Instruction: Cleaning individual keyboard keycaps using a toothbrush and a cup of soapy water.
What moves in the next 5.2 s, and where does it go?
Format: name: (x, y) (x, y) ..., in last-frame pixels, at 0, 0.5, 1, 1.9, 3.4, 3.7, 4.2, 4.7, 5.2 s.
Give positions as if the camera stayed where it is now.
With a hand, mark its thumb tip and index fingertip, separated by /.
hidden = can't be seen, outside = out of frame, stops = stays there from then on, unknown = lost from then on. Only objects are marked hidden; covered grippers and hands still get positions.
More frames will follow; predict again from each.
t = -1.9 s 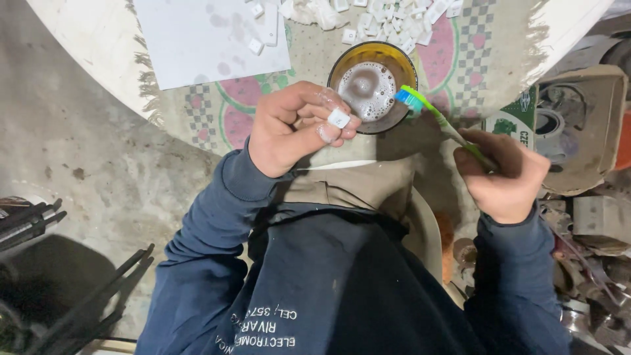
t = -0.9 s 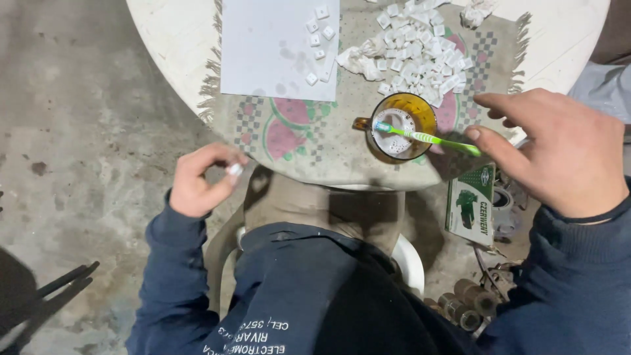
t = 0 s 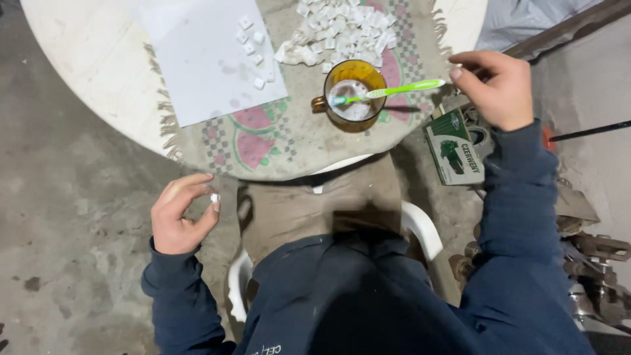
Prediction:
white keycap: (215, 198) (281, 146) (279, 135) hidden hidden (287, 151) (285, 150) hidden hidden
crumpled white tissue: (297, 52) (303, 48) (478, 67) (289, 137) (280, 125) (289, 127) (290, 126) (296, 126) (295, 135)
left hand: (214, 204)/(210, 191) (279, 152)/(272, 138) (279, 143)/(274, 134) (292, 173)/(295, 164) (288, 159)/(283, 151) (284, 159)/(274, 145) (285, 160)/(267, 142) (298, 170)/(289, 138) (288, 156)/(289, 143)
right hand: (456, 70)/(456, 57) (318, 63)/(306, 42) (453, 116)/(459, 100) (305, 161)/(301, 143) (306, 148)/(300, 136) (321, 145)/(312, 132) (308, 150)/(304, 137) (323, 147)/(315, 135) (320, 154)/(313, 142)

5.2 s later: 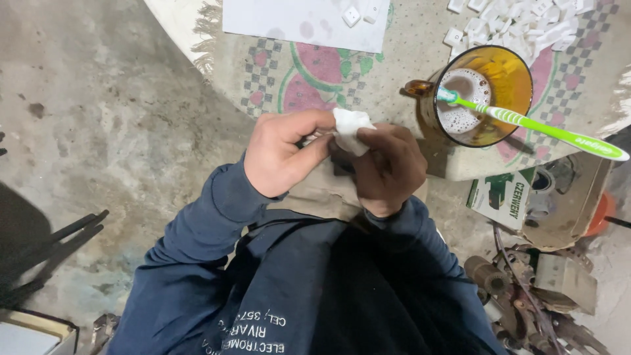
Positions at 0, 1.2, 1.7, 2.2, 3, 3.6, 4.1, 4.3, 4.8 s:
crumpled white tissue: (352, 129) (346, 127) (342, 136) (350, 128) (365, 121) (358, 123) (359, 127) (360, 120) (362, 119)
left hand: (327, 137)/(338, 121) (330, 135)/(341, 113) (328, 148)/(345, 132) (328, 143)/(344, 123) (323, 135)/(343, 120) stops
right hand: (367, 146)/(368, 134) (361, 142)/(359, 133) (355, 145)/(352, 140) (370, 142)/(370, 128) (371, 139)/(383, 123) (354, 134)/(366, 123) (345, 137)/(365, 126) (353, 131)/(367, 121) (360, 132)/(374, 119)

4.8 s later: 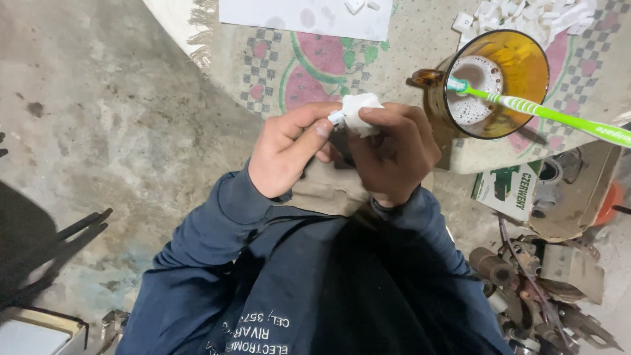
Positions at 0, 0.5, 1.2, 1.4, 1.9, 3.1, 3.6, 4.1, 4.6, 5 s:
white keycap: (336, 118) (337, 119) (339, 114) (345, 114) (346, 120) (340, 119) (343, 122) (345, 122) (339, 107) (315, 86)
crumpled white tissue: (362, 112) (356, 119) (361, 118) (364, 117) (360, 115) (362, 123) (359, 128) (359, 131) (357, 124) (359, 121)
left hand: (327, 126)/(347, 111) (328, 128)/(346, 108) (330, 120)/(349, 105) (332, 122)/(351, 103) (330, 127)/(351, 105) (334, 128)/(346, 102) (334, 130)/(347, 108) (335, 128)/(349, 108) (332, 121)/(345, 98) (303, 93)/(330, 81)
right hand: (360, 125)/(374, 112) (343, 130)/(364, 121) (350, 125)/(366, 113) (349, 122)/(361, 114) (363, 117)/(374, 119) (355, 117)/(364, 114) (355, 122)/(361, 119) (355, 120)/(363, 120) (360, 114)/(369, 114) (370, 117)/(381, 115)

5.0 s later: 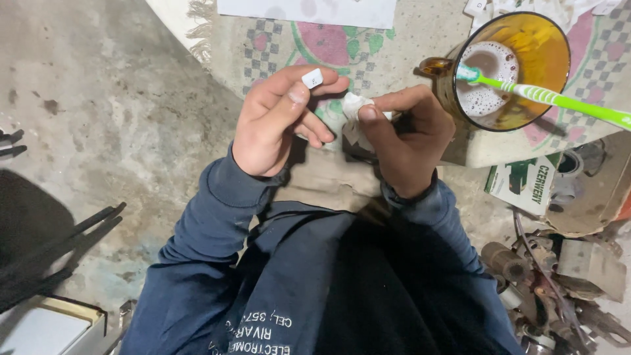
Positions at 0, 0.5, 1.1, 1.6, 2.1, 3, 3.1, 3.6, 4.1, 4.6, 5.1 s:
white keycap: (313, 79) (318, 92) (339, 122) (342, 128) (340, 129) (296, 95) (294, 94) (315, 113) (330, 124) (343, 142) (355, 156)
crumpled white tissue: (357, 113) (374, 48) stops
left hand: (299, 86)/(328, 73) (304, 100)/(331, 85) (329, 129)/(342, 110) (327, 138)/(343, 109) (328, 139)/(343, 108) (287, 107)/(313, 89) (282, 105)/(310, 86) (299, 117)/(327, 108) (318, 133)/(339, 118) (326, 154)/(342, 132) (340, 173)/(351, 144)
right hand: (370, 109)/(382, 107) (363, 104)/(372, 80) (352, 141)/(354, 131) (362, 135)/(359, 128) (362, 139)/(358, 131) (370, 128)/(365, 122) (365, 127)/(361, 121) (324, 126)/(336, 122) (321, 131)/(338, 124) (335, 148)/(352, 142) (346, 175)/(369, 156)

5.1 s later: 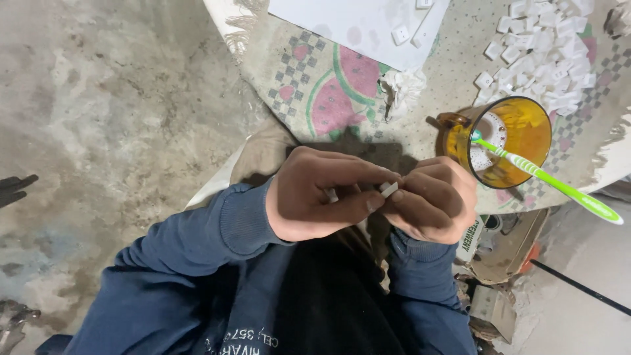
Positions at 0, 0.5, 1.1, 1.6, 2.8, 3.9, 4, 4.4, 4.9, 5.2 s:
white keycap: (389, 189) (393, 192) (392, 193) (348, 133) hidden hidden hidden hidden (366, 135) (375, 141)
crumpled white tissue: (402, 91) (402, 91) (402, 91) (402, 91) (359, 126) (365, 107) (367, 110) (368, 124) (391, 114) (392, 113)
left hand: (374, 202)/(391, 178) (373, 205)/(392, 181) (374, 206)/(391, 183) (337, 154)/(361, 136) (335, 150)/(360, 129) (349, 134)/(361, 117) (350, 129)/(362, 111) (363, 152)/(364, 122) (362, 141)/(355, 130) (362, 145)/(369, 132)
right hand: (373, 204)/(400, 192) (373, 207)/(398, 195) (372, 211)/(396, 195) (387, 162)/(404, 157) (369, 149)/(380, 142) (369, 128)/(387, 118) (368, 130)/(391, 125) (387, 130)/(386, 124) (413, 123)/(414, 118) (389, 150)/(396, 132)

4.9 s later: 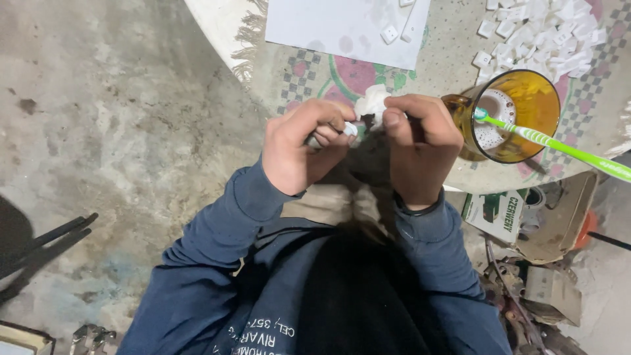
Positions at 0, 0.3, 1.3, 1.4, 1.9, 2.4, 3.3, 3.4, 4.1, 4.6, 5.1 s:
white keycap: (350, 129) (360, 133) (397, 178) (402, 148) hidden hidden (396, 30) stops
crumpled white tissue: (373, 105) (373, 104) (373, 104) (373, 104) (373, 104) (373, 104) (367, 85) (371, 86) (331, 62) (321, 50) (321, 50)
white keycap: hidden hidden hidden hidden hidden hidden hidden hidden hidden (587, 67) (453, 201)
left hand: (347, 136)/(336, 126) (348, 139)/(350, 126) (313, 178)/(315, 164) (306, 194)/(308, 183) (300, 199)/(300, 188) (292, 207)/(293, 191) (350, 123)/(388, 104) (355, 113)/(395, 95) (330, 92)/(354, 81) (403, 131)/(424, 111) (427, 187)/(445, 162)
right hand: (392, 109)/(392, 104) (376, 139)/(378, 120) (399, 187)/(410, 179) (409, 154)/(416, 144) (420, 42)/(436, 43) (437, 37)/(450, 29) (381, 214)/(386, 210) (387, 211)/(391, 207) (576, 175)/(580, 175) (569, 77)/(593, 74) (459, 199)/(479, 191)

